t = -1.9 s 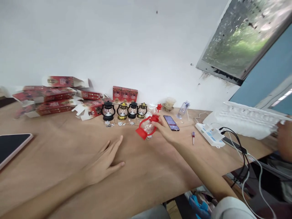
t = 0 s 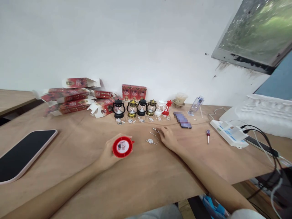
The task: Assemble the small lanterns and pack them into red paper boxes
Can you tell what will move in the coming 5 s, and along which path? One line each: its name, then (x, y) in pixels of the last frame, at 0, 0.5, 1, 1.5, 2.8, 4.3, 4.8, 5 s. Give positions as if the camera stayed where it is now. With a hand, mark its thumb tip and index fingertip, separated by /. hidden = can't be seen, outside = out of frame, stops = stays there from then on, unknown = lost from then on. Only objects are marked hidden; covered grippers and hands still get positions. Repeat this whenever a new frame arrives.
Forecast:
small red lantern: (122, 147) (124, 146) (126, 143) (129, 145) (130, 148) (127, 144) stops
silver button battery: (154, 129) (154, 129) (139, 145) (133, 145) (132, 149) hidden hidden hidden
silver button battery: hidden (153, 131) (153, 131) (153, 131) (153, 131) (146, 128) (122, 143) (122, 144)
left hand: (130, 150)/(130, 140) (131, 149)/(131, 139) (130, 144)/(129, 134) (130, 147)/(128, 137) (130, 148)/(132, 141) (130, 146)/(130, 136) stops
right hand: (161, 133)/(156, 130) (162, 130)/(157, 128) (140, 143)/(141, 145) (137, 145)/(134, 147) (139, 148)/(133, 153) (150, 129)/(151, 124) (131, 142)/(130, 141) (131, 143)/(129, 142)

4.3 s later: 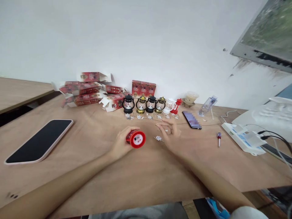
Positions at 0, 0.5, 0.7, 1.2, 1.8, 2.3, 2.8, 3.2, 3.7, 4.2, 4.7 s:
small red lantern: (136, 139) (136, 140) (136, 140) (136, 139) (136, 139) (137, 140) (136, 140) (134, 138) (139, 142) (136, 138) (132, 132)
silver button battery: (157, 125) (136, 137) (136, 138) hidden hidden hidden hidden hidden hidden hidden hidden
silver button battery: hidden hidden hidden (161, 126) (161, 127) (146, 132) (139, 140) (137, 137) hidden hidden hidden
left hand: (139, 141)/(139, 131) (139, 141)/(139, 132) (139, 141)/(139, 132) (140, 143)/(136, 129) (140, 143)/(135, 131) (141, 145)/(137, 133) (142, 145)/(137, 132) (141, 143)/(136, 132) (143, 146)/(143, 130) (141, 143)/(139, 130) (136, 136)/(132, 126)
right hand: (159, 126)/(161, 121) (141, 137)/(141, 136) (141, 138)/(140, 137) (160, 123)/(157, 124) (162, 127)/(163, 130) (148, 129)/(149, 131) (142, 139)/(140, 142) (141, 144)/(136, 140) (142, 151)/(142, 137) (151, 143)/(152, 129) (160, 137)/(155, 130)

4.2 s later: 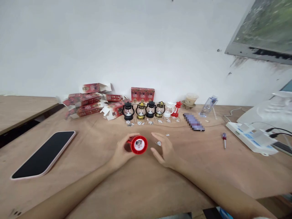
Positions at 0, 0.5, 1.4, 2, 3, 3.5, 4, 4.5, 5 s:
small red lantern: (137, 145) (133, 140) stops
white plastic battery cover: (158, 144) (158, 143) (157, 143) (155, 140) (150, 134) (148, 134) (138, 138) stops
left hand: (142, 150)/(139, 137) (137, 143)/(132, 133) (137, 143)/(132, 134) (139, 145)/(134, 135) (138, 144)/(133, 135) (139, 144)/(133, 135) (139, 145)/(135, 135) (139, 144)/(134, 134) (137, 144)/(133, 135)
right hand: (152, 149)/(153, 135) (162, 142)/(156, 135) (162, 142)/(154, 138) (156, 141)/(155, 142) (147, 137)/(146, 132) (148, 133)/(148, 134) (141, 136)/(139, 139) (141, 140)/(139, 140) (140, 145)/(138, 143)

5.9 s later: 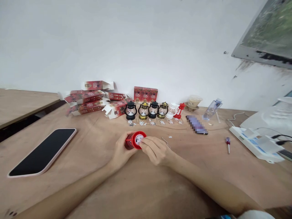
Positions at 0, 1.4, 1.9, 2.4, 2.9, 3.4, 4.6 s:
small red lantern: (136, 141) (136, 140) (130, 138) (130, 134) (131, 136) (132, 137) (134, 140)
white plastic battery cover: (140, 141) (141, 139) (136, 137) (135, 131) (136, 133) (136, 133) (136, 139)
left hand: (140, 145)/(136, 136) (139, 145)/(135, 135) (136, 143)/(131, 137) (136, 140)/(130, 135) (139, 141)/(131, 136) (139, 143)/(132, 137) (140, 145)/(134, 136)
right hand: (142, 146)/(141, 145) (141, 144)/(141, 144) (138, 140)/(139, 144) (135, 141)/(137, 138) (139, 136)/(138, 137) (139, 138)/(139, 140) (142, 147)/(137, 145)

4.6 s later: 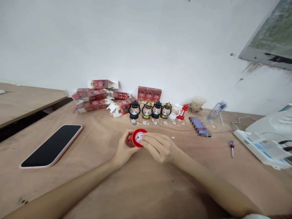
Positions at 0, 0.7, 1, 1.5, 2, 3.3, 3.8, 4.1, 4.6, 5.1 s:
small red lantern: (137, 138) (137, 138) (137, 139) (139, 142) (140, 142) (139, 142) (145, 144) (144, 144) (145, 145) (142, 142)
white plastic battery cover: (141, 137) (141, 135) (141, 134) (142, 141) (143, 141) (152, 131) (153, 131) (149, 130) hidden hidden
left hand: (144, 144)/(138, 135) (143, 144)/(137, 135) (144, 145)/(138, 138) (145, 146)/(139, 138) (146, 147)/(141, 136) (146, 151)/(140, 138) (147, 151)/(141, 137) (147, 150)/(142, 139) (147, 152)/(143, 140) (146, 147)/(141, 138)
right hand: (146, 145)/(141, 143) (144, 138)/(143, 138) (142, 137)/(143, 138) (139, 144)/(143, 138) (150, 143)/(146, 144) (150, 131)/(153, 126) (154, 129)/(153, 130) (149, 140)/(145, 135) (145, 144)/(144, 139) (149, 143)/(142, 144)

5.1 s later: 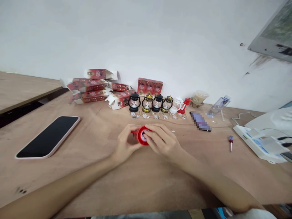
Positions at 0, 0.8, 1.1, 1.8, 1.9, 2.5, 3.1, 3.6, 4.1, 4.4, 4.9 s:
small red lantern: (141, 136) (140, 133) (139, 135) (138, 139) (137, 140) (140, 147) (141, 143) (143, 136) stops
white plastic battery cover: hidden (147, 130) (149, 131) (152, 140) (151, 141) (152, 145) (153, 145) (154, 139) (150, 135) (154, 130) (149, 131)
left hand: (146, 141)/(141, 131) (145, 138)/(140, 130) (145, 139)/(142, 129) (143, 142)/(141, 131) (143, 143)/(141, 132) (141, 150)/(140, 139) (144, 148)/(140, 135) (145, 142)/(142, 131) (143, 141)/(141, 133) stops
right hand: (149, 137)/(142, 137) (150, 127)/(148, 129) (150, 127)/(148, 130) (149, 129)/(149, 133) (149, 129)/(148, 133) (148, 134)/(148, 139) (150, 132)/(148, 130) (159, 143)/(155, 140) (158, 141)/(155, 141) (159, 133)/(159, 133) (160, 134)/(148, 131)

